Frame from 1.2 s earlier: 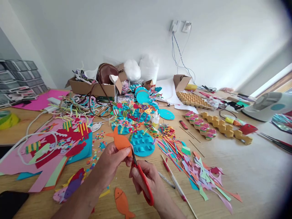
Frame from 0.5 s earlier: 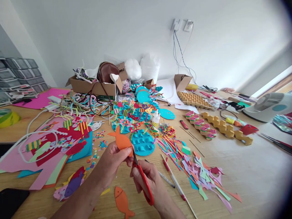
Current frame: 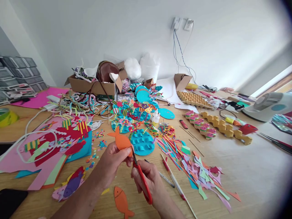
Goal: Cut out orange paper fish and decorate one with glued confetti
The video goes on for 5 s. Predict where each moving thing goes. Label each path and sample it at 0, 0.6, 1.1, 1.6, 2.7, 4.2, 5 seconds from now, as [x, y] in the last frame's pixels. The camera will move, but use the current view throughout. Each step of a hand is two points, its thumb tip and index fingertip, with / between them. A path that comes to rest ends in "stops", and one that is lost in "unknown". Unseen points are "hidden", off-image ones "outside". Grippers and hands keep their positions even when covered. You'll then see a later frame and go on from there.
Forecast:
orange paper fish: [121, 141] [121, 141] [121, 143] [123, 144] [124, 146] [124, 148] [125, 149]

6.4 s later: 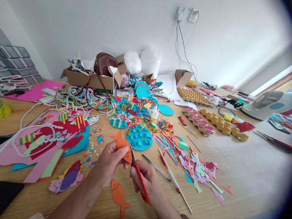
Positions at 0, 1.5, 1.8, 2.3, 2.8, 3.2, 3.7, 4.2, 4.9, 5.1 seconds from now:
orange paper fish: [122, 145] [122, 147] [123, 147] [123, 148] [124, 148] [125, 149] stops
left hand: [131, 146]/[131, 152] [130, 149]/[129, 154] [131, 149]/[130, 154] [132, 150]/[131, 154] [134, 150]/[131, 155] [133, 151]/[130, 156] [134, 152]/[130, 158] [134, 152]/[131, 156] [134, 153]/[130, 159] [133, 154]/[129, 159]
right hand: [129, 166]/[132, 179] [129, 168]/[135, 180] [128, 168]/[131, 179] [129, 167]/[128, 178] [130, 167]/[127, 177] [130, 166]/[126, 178] [129, 166]/[125, 179] [129, 167]/[126, 179] [129, 168]/[128, 180] [129, 168]/[134, 180]

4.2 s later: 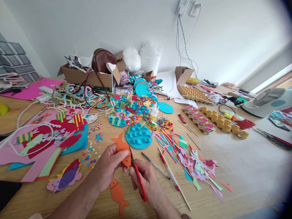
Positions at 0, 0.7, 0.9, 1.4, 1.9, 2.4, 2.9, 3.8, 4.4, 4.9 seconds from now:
red-handled scissors: [137, 171] [137, 171] [137, 171] [141, 158] [146, 145] [140, 139] [137, 142] [138, 145] [142, 145] [140, 148]
orange paper fish: [123, 148] [123, 150] [123, 150] [120, 149] [124, 149] [123, 151] [121, 148] [118, 147] [114, 145] [116, 146]
left hand: [132, 151]/[129, 155] [132, 152]/[128, 158] [131, 152]/[127, 158] [127, 150]/[126, 157] [121, 145]/[121, 152] [126, 152]/[122, 160] [125, 145]/[126, 147] [123, 147]/[122, 149] [119, 145]/[117, 147] [122, 147]/[120, 151]
right hand: [128, 165]/[125, 178] [128, 167]/[126, 178] [127, 167]/[132, 178] [131, 163]/[134, 162] [133, 151]/[138, 147] [130, 145]/[134, 143] [124, 150]/[131, 146] [123, 153]/[129, 147] [129, 150]/[134, 147] [126, 155]/[131, 150]

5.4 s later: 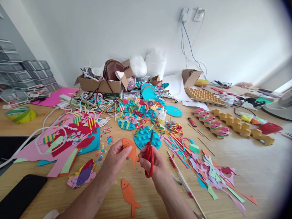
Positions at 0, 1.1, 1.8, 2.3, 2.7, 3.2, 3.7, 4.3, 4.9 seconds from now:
red-handled scissors: [150, 153] [143, 151] [142, 171] [144, 170] [144, 170] [143, 170] [143, 170] [144, 171] [147, 173]
orange paper fish: [130, 148] [128, 162] [126, 164] [128, 163] [129, 163] [130, 163] [130, 164] [129, 165] [127, 168]
left hand: [133, 146]/[132, 150] [133, 149]/[132, 157] [133, 149]/[130, 157] [135, 148]/[130, 157] [136, 149]/[131, 157] [135, 148]/[130, 158] [135, 149]/[130, 158] [135, 150]/[131, 160] [135, 153]/[128, 161]
right hand: [138, 158]/[141, 153] [131, 156]/[137, 153] [132, 166]/[138, 178] [134, 163]/[140, 178] [136, 166]/[141, 177] [135, 166]/[141, 177] [136, 167]/[143, 179] [136, 166]/[140, 180] [139, 170]/[145, 184]

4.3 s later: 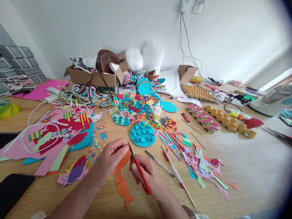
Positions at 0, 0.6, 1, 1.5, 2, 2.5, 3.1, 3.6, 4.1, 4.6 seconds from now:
red-handled scissors: [138, 167] [140, 168] [145, 169] [146, 171] [147, 173] [148, 171] [185, 189] [195, 191] stops
orange paper fish: [123, 161] [120, 164] [120, 167] [118, 169] [116, 171] [116, 169] [122, 180] [124, 180] [119, 168] [125, 179]
left hand: [129, 146]/[124, 156] [129, 148]/[122, 157] [130, 152]/[122, 161] [130, 155]/[121, 163] [130, 159]/[121, 165] [129, 156]/[119, 163] [122, 172]/[121, 172] [122, 176]/[127, 169] [117, 163]/[119, 157] [121, 172]/[127, 164]
right hand: [130, 162]/[134, 175] [133, 165]/[139, 178] [138, 169]/[145, 180] [136, 174]/[148, 180] [138, 176]/[150, 182] [139, 175]/[150, 180] [184, 184]/[187, 193] [196, 192]/[198, 198] [174, 177]/[172, 181] [131, 177]/[133, 182]

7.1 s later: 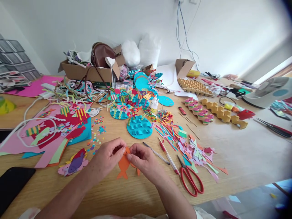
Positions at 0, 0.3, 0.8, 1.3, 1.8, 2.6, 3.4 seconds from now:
red-handled scissors: [188, 176] [188, 176] [188, 176] [188, 176] [186, 176] [155, 171] [135, 166]
orange paper fish: [124, 162] [128, 146] [125, 142] [117, 139] [109, 138] [107, 135] [105, 133]
left hand: [125, 148]/[124, 154] [129, 151]/[130, 150] [121, 144]/[119, 148] [127, 141]/[124, 151] [121, 142]/[119, 147] [122, 138]/[123, 144] [121, 136]/[122, 141]
right hand: [125, 154]/[130, 159] [135, 141]/[137, 146] [134, 141]/[137, 145] [129, 142]/[130, 148] [185, 167]/[185, 173] [146, 175]/[149, 179] [130, 161]/[137, 172]

